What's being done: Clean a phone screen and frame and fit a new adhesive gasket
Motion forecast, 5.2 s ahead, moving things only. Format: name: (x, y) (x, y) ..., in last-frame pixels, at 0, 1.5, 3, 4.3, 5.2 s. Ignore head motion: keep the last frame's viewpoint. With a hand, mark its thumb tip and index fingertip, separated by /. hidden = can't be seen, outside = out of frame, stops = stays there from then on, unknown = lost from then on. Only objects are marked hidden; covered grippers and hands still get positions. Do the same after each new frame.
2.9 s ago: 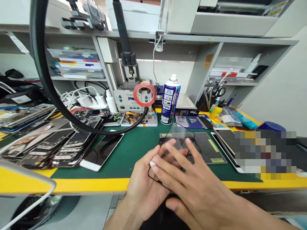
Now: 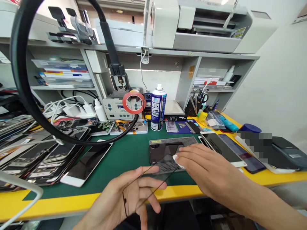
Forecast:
clear phone glass with black border: (153, 184) (131, 164) (133, 140) (133, 139) (126, 131)
small white cleaning wipe: (177, 160) (152, 146) (149, 139) (152, 139) (148, 143)
left hand: (145, 168)/(161, 168) (137, 142)/(155, 150) (126, 135)/(135, 134) stops
right hand: (195, 167)/(178, 165) (152, 145)/(147, 136) (145, 133)/(152, 137) (158, 140)/(151, 138) (143, 141)/(147, 155)

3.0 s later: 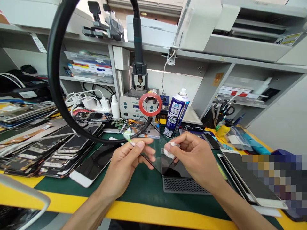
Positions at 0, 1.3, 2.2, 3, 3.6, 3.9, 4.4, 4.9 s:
clear phone glass with black border: (151, 148) (151, 147) (144, 136) (145, 145) (142, 142) (140, 141) (141, 142) (143, 145)
small white cleaning wipe: (169, 151) (174, 152) (166, 155) (177, 152) (177, 156) (161, 162) (162, 165) (168, 163)
left hand: (144, 142)/(153, 141) (144, 141)/(151, 140) (143, 141)/(150, 141) (155, 156)/(160, 160) (151, 149)/(156, 150) (149, 148)/(155, 149) (152, 151)/(156, 153) (152, 153)/(157, 156)
right hand: (166, 143)/(172, 148) (180, 155)/(174, 151) (162, 152)/(164, 168) (173, 151)/(177, 162) (176, 153)/(176, 158) (158, 160)/(166, 166) (159, 162)/(164, 176) (165, 162)/(169, 174)

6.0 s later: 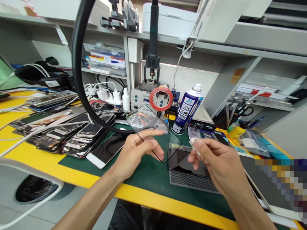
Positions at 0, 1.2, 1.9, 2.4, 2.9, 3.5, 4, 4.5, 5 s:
clear phone glass with black border: (154, 134) (172, 136) (165, 133) (165, 136) (166, 135) (168, 138) (166, 136) (164, 138) (164, 137)
small white cleaning wipe: (195, 144) (169, 164) (173, 154) (172, 152) (185, 147) (161, 151) (178, 148) (202, 144) (167, 149)
left hand: (158, 140)/(165, 135) (179, 134)/(186, 129) (167, 121)/(177, 119) (163, 122)/(177, 120) (164, 123)/(178, 120) (158, 119)/(178, 122) (159, 120)/(177, 122) (154, 119)/(176, 120) (154, 118)/(176, 120)
right hand: (194, 143)/(191, 149) (164, 162)/(171, 168) (170, 152)/(174, 150) (176, 156)/(175, 160) (189, 147)/(188, 149) (164, 153)/(163, 162) (180, 150)/(181, 157) (199, 144)/(203, 146) (164, 159)/(161, 158)

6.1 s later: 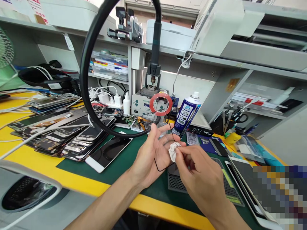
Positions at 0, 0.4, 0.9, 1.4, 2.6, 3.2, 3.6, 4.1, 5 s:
clear phone glass with black border: (162, 142) (162, 142) (160, 141) (153, 147) (149, 165) (149, 173) (152, 173) (154, 176) (156, 175)
small white cleaning wipe: (174, 151) (196, 146) (162, 156) (150, 163) (141, 173) (154, 172) (182, 157) (157, 177) (158, 183)
left hand: (154, 124)/(172, 125) (152, 123)/(174, 125) (152, 123)/(173, 125) (145, 127)/(165, 130) (134, 145)/(163, 148) (133, 156)/(162, 155) (134, 153)/(171, 155) (138, 155)/(170, 157) (140, 157)/(169, 157)
right hand: (179, 152)/(177, 155) (202, 150)/(203, 151) (167, 163)/(163, 155) (152, 168)/(147, 169) (144, 181)/(140, 173) (161, 172)/(157, 171) (186, 160)/(186, 158) (164, 181)/(159, 181) (165, 195)/(156, 189)

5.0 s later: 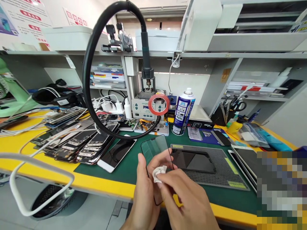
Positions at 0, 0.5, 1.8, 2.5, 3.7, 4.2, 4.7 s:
clear phone glass with black border: (158, 167) (158, 167) (143, 169) (147, 168) (142, 169) stops
small white cleaning wipe: (159, 173) (157, 178) (151, 173) (145, 188) (153, 192) (173, 175) (157, 202)
left hand: (143, 153)/(169, 151) (142, 153)/(170, 152) (134, 157)/(152, 153) (142, 156)/(153, 151) (138, 157)/(147, 148) (139, 158)/(150, 149) (136, 156)/(149, 147)
right hand: (167, 182)/(158, 178) (167, 182)/(158, 178) (158, 176)/(152, 172) (155, 194)/(146, 191) (161, 194)/(152, 189) (181, 179)/(173, 173) (165, 206)/(153, 208)

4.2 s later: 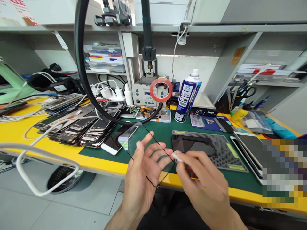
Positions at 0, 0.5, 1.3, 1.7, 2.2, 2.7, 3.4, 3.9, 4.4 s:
clear phone glass with black border: (146, 153) (145, 152) (144, 150) (148, 149) (148, 149) (149, 149) (146, 148) (147, 148) (144, 145)
small white cleaning wipe: (176, 157) (160, 180) (160, 200) (160, 190) (163, 170) (169, 157) (161, 169) (170, 172) (167, 168)
left hand: (141, 141)/(152, 133) (138, 138)/(152, 130) (137, 138)/(151, 132) (140, 137)/(155, 130) (144, 136)/(158, 130) (145, 135)/(159, 130) (140, 134)/(156, 129) (139, 135)/(154, 127) (135, 140)/(150, 128)
right hand: (183, 160)/(176, 155) (168, 184)/(156, 184) (168, 198)/(156, 202) (173, 189)/(160, 190) (170, 181)/(159, 179) (176, 169)/(166, 161) (169, 184)/(156, 178) (170, 167)/(168, 171) (166, 168)/(168, 173)

